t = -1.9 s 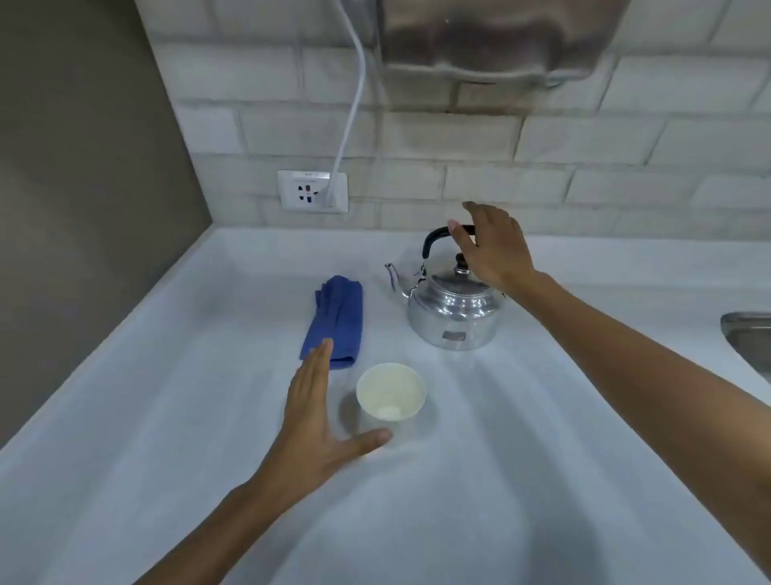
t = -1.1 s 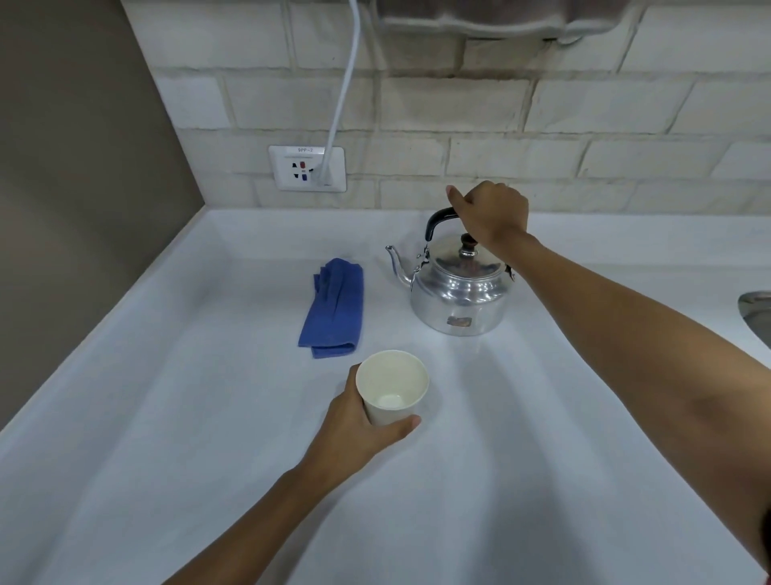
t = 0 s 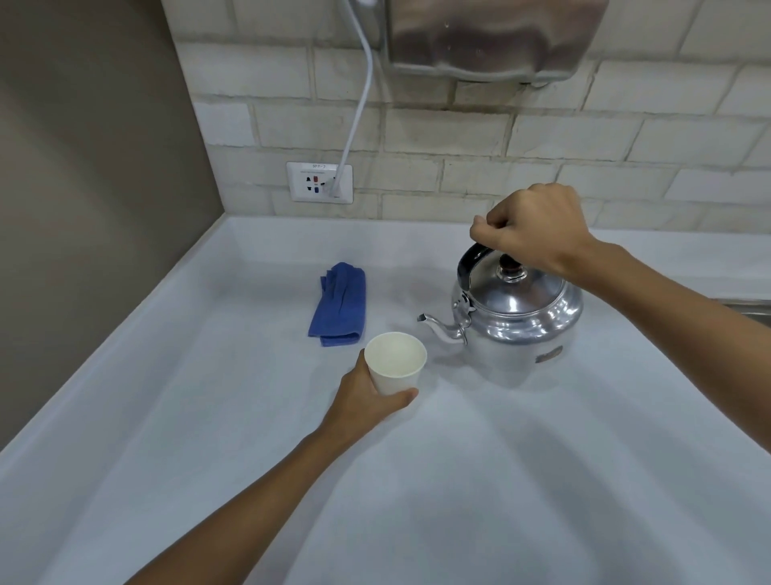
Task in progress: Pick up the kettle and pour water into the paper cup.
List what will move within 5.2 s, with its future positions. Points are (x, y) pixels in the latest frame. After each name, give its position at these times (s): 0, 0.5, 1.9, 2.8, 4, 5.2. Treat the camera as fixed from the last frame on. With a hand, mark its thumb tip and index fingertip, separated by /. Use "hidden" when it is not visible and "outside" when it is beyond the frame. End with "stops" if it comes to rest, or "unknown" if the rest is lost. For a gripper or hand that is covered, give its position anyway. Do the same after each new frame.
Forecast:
silver kettle with black handle: (516, 314) (519, 306) (518, 293) (530, 289) (536, 283) (532, 287)
right hand: (484, 216)/(524, 232) (473, 219)/(510, 235) (451, 211)/(495, 228) (462, 205)/(509, 219) (470, 197)/(514, 210) (464, 201)/(509, 214)

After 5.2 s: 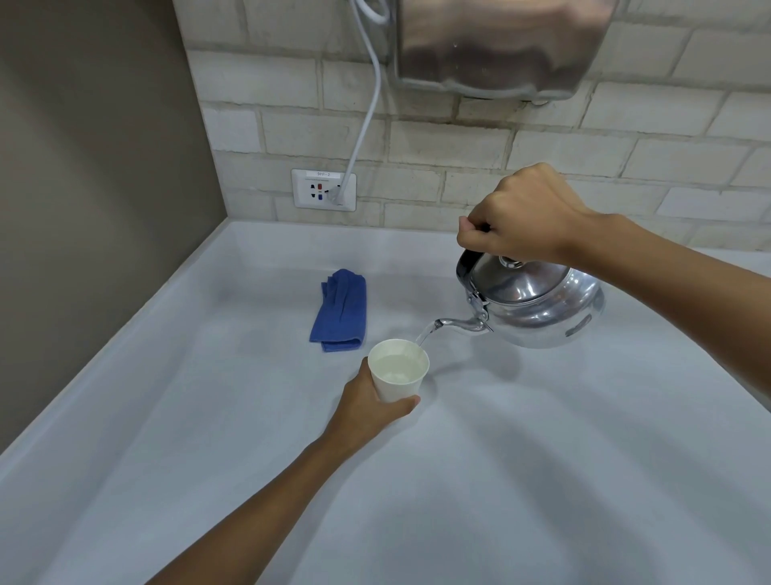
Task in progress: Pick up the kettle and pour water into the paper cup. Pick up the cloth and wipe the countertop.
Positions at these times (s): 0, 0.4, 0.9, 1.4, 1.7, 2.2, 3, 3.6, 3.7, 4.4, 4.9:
silver kettle with black handle: (534, 297) (519, 315) (487, 309) (460, 293) stops
blue folded cloth: (342, 311) (342, 311) (342, 311) (342, 311) (342, 311) (342, 311) (383, 332) (358, 353) (349, 380) (303, 479) (337, 529)
left hand: (420, 398)/(387, 353) (421, 397)/(389, 354) (422, 399)/(390, 356) (424, 399)/(396, 357) (421, 402)/(394, 355) (321, 332)/(331, 311) (389, 338)/(396, 320) (360, 348)/(359, 321) (350, 377)/(350, 344) (304, 471)/(302, 422) (351, 518)/(345, 459)
right hand: (470, 212)/(514, 225) (479, 225)/(516, 243) (492, 217)/(511, 239) (462, 216)/(477, 231) (461, 209)/(470, 236) (467, 376)/(480, 347) (463, 381)/(476, 351) stops

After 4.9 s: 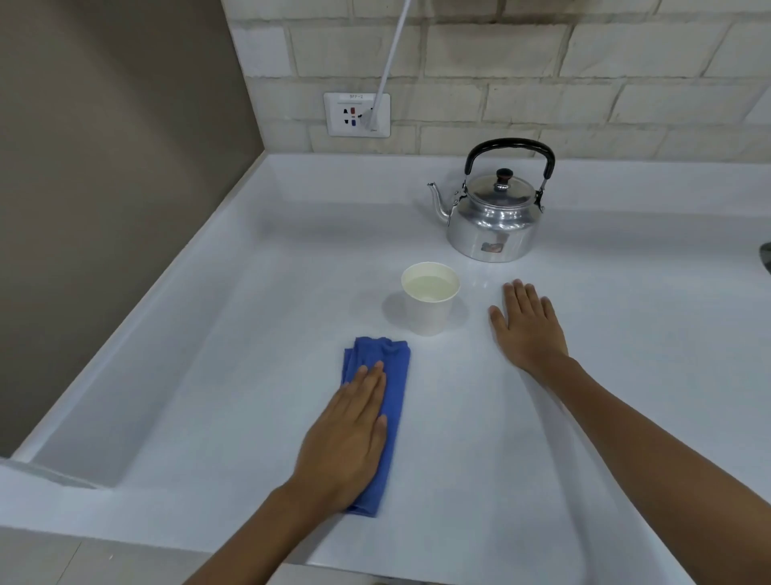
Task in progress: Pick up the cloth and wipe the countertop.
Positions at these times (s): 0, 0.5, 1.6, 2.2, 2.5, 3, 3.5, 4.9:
blue folded cloth: (373, 422) (420, 419) (449, 422) (527, 375) (509, 321) (501, 315) (541, 309) (466, 422)
left hand: (385, 413)/(380, 365) (436, 419)/(427, 389) (352, 344)/(335, 311) stops
right hand: (497, 309)/(512, 284) (496, 309)/(512, 284) (446, 412)/(450, 365) (519, 364)/(513, 327) (498, 307)/(497, 278) (489, 304)/(473, 277) (535, 301)/(532, 275) (431, 431)/(444, 380)

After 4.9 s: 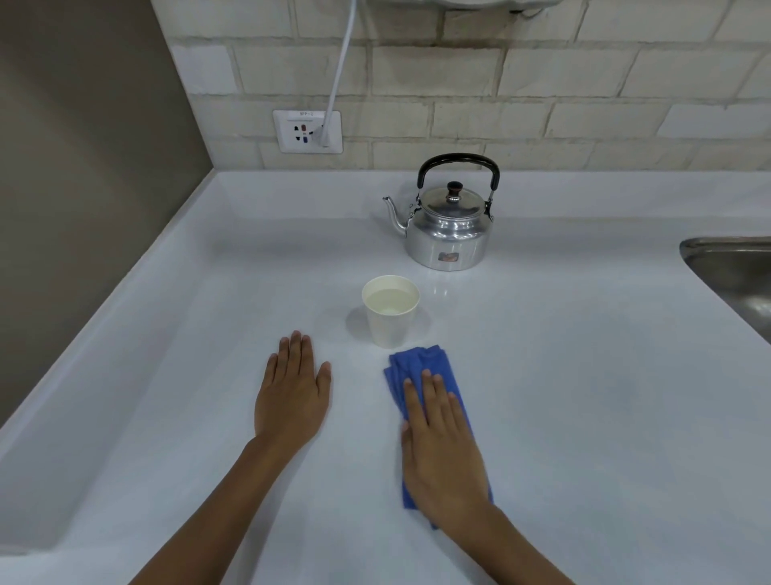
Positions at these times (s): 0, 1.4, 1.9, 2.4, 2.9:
blue folded cloth: (434, 432) (303, 405) (311, 387) (336, 311) (337, 267)
left hand: (321, 363)/(299, 332) (320, 374)/(303, 341) (322, 367)/(319, 330) (350, 300)/(346, 275) (346, 254)/(345, 236)
right hand: (401, 444)/(410, 392) (462, 338)/(471, 310) (463, 340)/(471, 311) (460, 335)/(468, 304) (461, 336)/(470, 302)

